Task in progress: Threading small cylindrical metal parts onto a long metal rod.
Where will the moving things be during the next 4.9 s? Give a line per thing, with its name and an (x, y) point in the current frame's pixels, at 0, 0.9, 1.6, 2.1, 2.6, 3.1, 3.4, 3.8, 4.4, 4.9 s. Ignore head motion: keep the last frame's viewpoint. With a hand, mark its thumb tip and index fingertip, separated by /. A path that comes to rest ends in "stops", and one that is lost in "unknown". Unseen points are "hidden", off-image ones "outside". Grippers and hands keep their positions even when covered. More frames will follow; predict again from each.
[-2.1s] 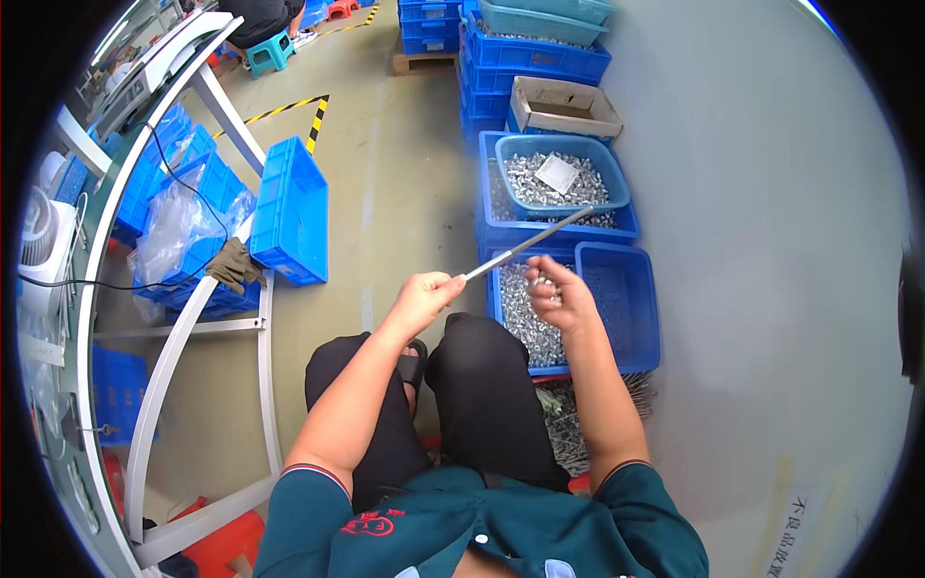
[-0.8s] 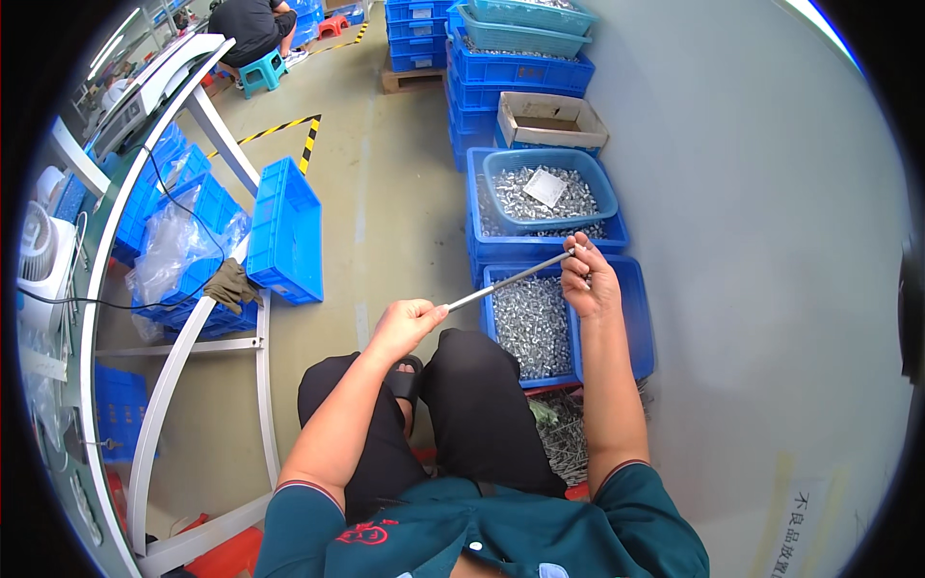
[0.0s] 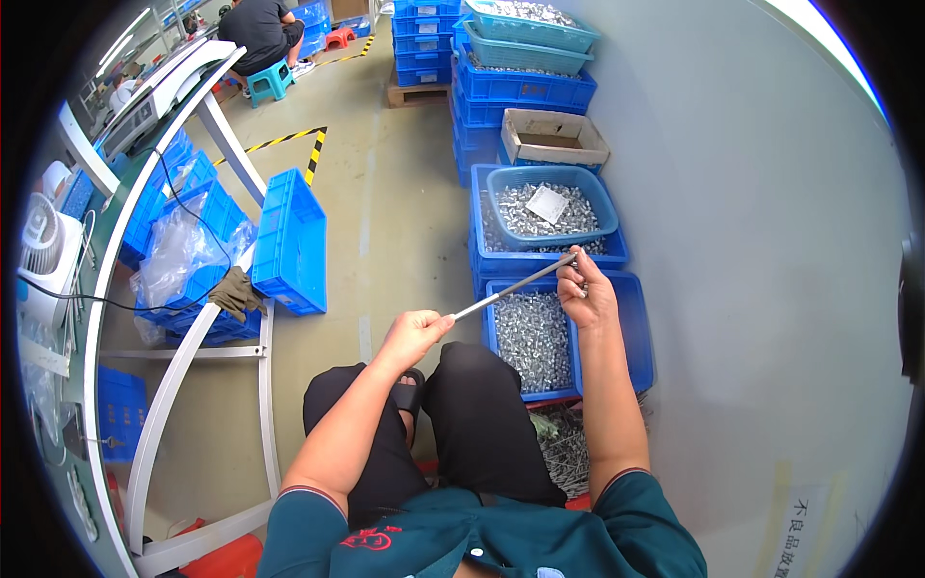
handful of small cylindrical metal parts: (581, 288) (577, 293) (584, 289) (578, 289) (592, 285) (532, 311) (563, 304) (589, 291) (566, 290) (586, 284)
right hand: (583, 251)/(575, 248) (576, 261)/(566, 265) (584, 249)/(575, 261) (575, 262)/(558, 256) (582, 255)/(578, 255) (514, 293)/(502, 289) (555, 279)/(544, 277) (591, 254)/(585, 257) (572, 246)/(553, 249) (582, 247)/(567, 247)

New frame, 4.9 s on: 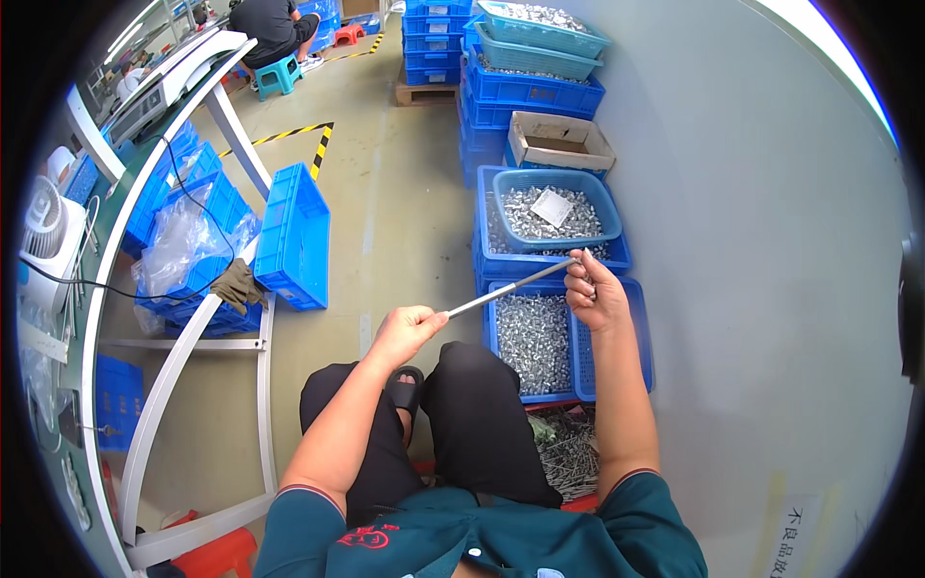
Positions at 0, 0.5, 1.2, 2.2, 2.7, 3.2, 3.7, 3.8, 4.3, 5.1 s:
handful of small cylindrical metal parts: (590, 289) (546, 307) (583, 302) (553, 321) (575, 307) (569, 297) (587, 300) (582, 300) stops
right hand: (587, 252)/(573, 251) (533, 281)/(521, 281) (591, 262)/(577, 269) (547, 297)/(541, 299) (586, 269)/(572, 280) (559, 266)/(550, 273) (587, 266)/(576, 267) stops

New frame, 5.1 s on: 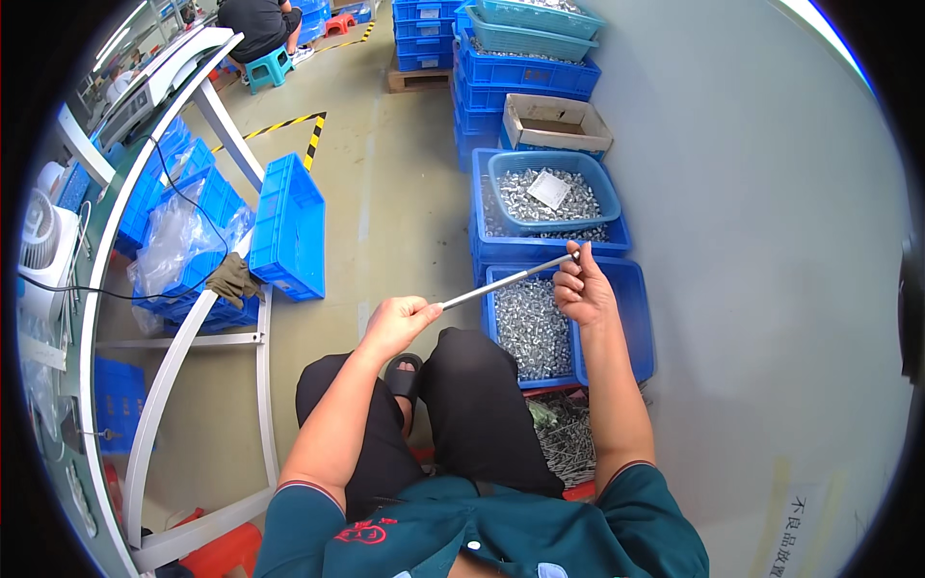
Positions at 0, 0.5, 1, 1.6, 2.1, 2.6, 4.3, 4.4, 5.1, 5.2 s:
right hand: (590, 243)/(573, 247) (571, 239)/(560, 246) (562, 259)/(552, 256) (578, 241)/(563, 235) (575, 240)/(560, 228) (577, 236)/(559, 235) (579, 251)/(566, 251) (580, 251)/(566, 249) (570, 242)/(561, 242) (570, 241)/(562, 243)

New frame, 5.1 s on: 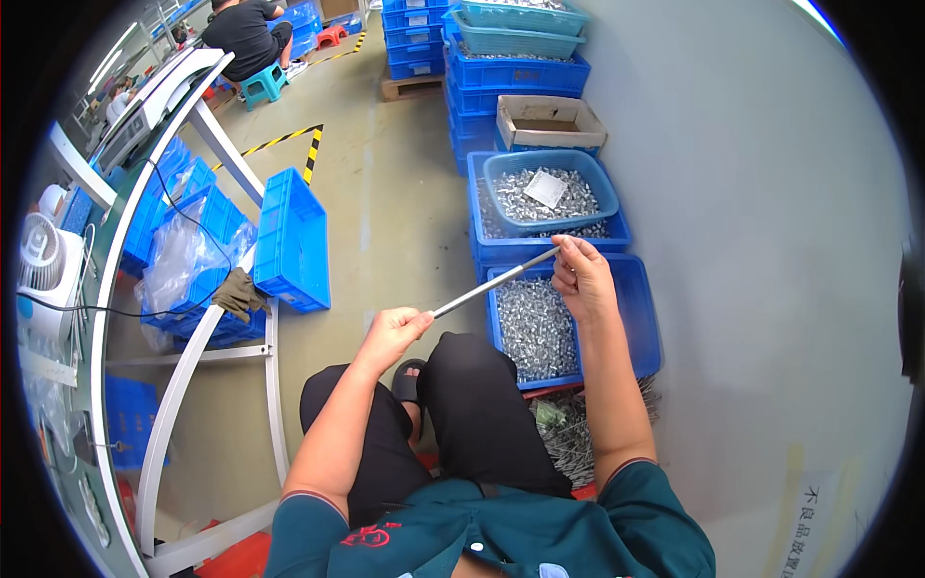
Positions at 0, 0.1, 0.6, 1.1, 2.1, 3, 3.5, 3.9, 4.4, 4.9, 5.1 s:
handful of small cylindrical metal parts: (572, 275) (570, 274) (562, 272) (547, 301) (569, 291) (565, 281) (566, 279) (577, 277) (568, 281) (562, 293) (579, 284)
right hand: (565, 240)/(556, 240) (565, 238)/(558, 241) (560, 239)/(547, 239) (542, 275)/(534, 269) (572, 250)/(555, 257) (551, 250)/(543, 265) (571, 245)/(547, 253) (579, 245)/(567, 247) (573, 245)/(561, 244) (554, 261)/(539, 255) (575, 252)/(565, 256)

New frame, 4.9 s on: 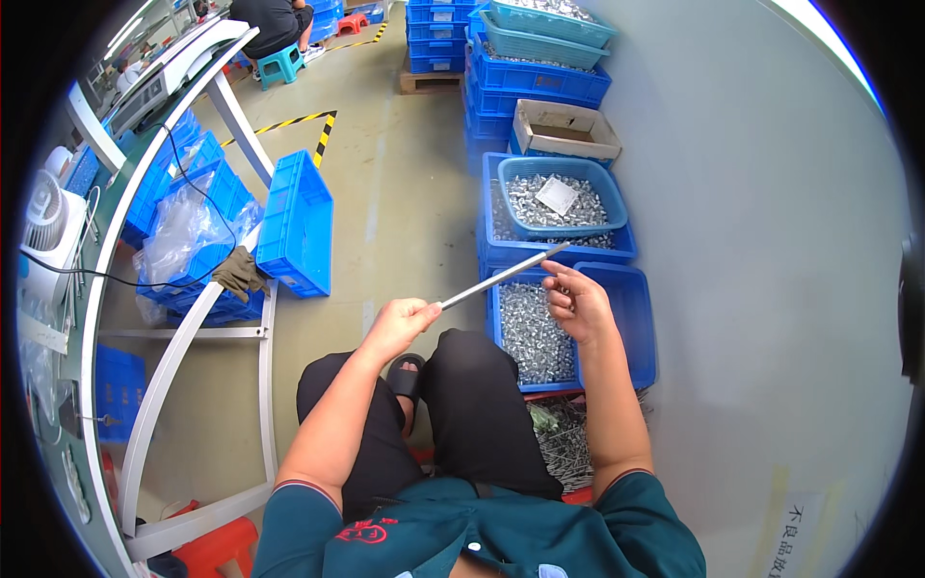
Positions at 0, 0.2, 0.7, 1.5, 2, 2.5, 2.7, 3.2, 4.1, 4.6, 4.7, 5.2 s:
handful of small cylindrical metal parts: (568, 299) (585, 291) (577, 289) (551, 311) (567, 305) (576, 287) (575, 284) (576, 274) (570, 273) (574, 269) (576, 265) (569, 265)
right hand: (563, 267)/(548, 260) (584, 260)/(574, 263) (585, 251)/(570, 254) (555, 287)/(548, 290) (571, 281)/(563, 281) (582, 262)/(575, 256) (579, 259)/(569, 254) (587, 254)/(573, 251) (584, 256)/(569, 253) (582, 264)/(585, 241) (583, 260)/(589, 236) (576, 255)/(585, 240)

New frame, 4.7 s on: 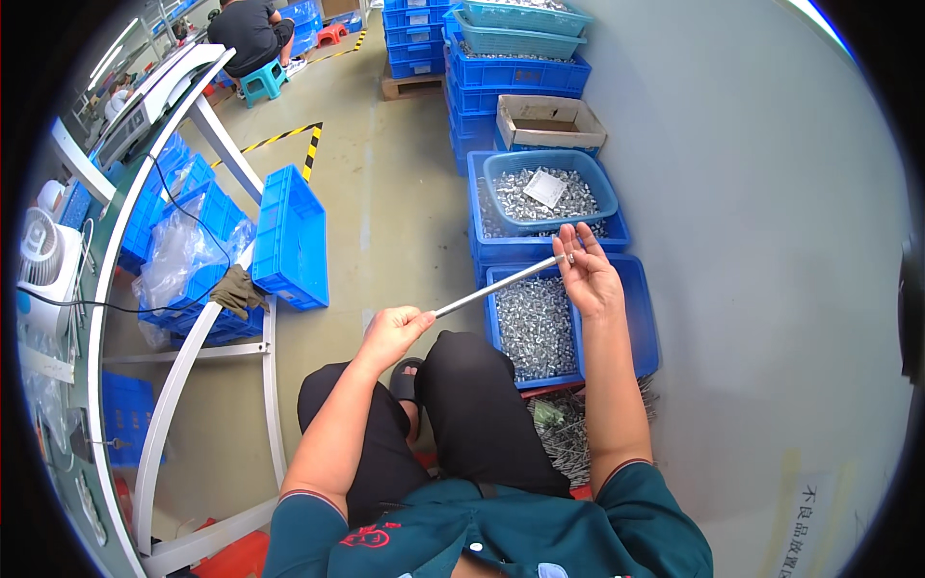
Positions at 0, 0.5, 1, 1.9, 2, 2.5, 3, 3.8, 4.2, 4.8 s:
long metal rod: (500, 283) (502, 288) (513, 282) (575, 311) (582, 318) (583, 316) (518, 277) (477, 266) (477, 270) (483, 271)
handful of small cylindrical metal parts: (571, 257) (563, 258) (519, 280) (561, 311) (568, 318) (612, 319) stops
left hand: (432, 316)/(419, 333) (437, 319)/(424, 334) (444, 313)/(431, 331) (529, 309)/(511, 316) (536, 313)/(525, 307) (538, 321)/(539, 292) (461, 300)/(448, 316) (421, 305)/(416, 325) (420, 309)/(415, 327) (428, 309)/(422, 329)
right hand: (574, 252)/(579, 228) (566, 247)/(574, 232) (562, 258)/(566, 239) (554, 333)/(557, 321) (543, 332)/(548, 320) (559, 326)/(559, 313) (578, 323)/(582, 312) (515, 318)/(519, 304) (515, 309)/(521, 303) (550, 298)/(541, 299)

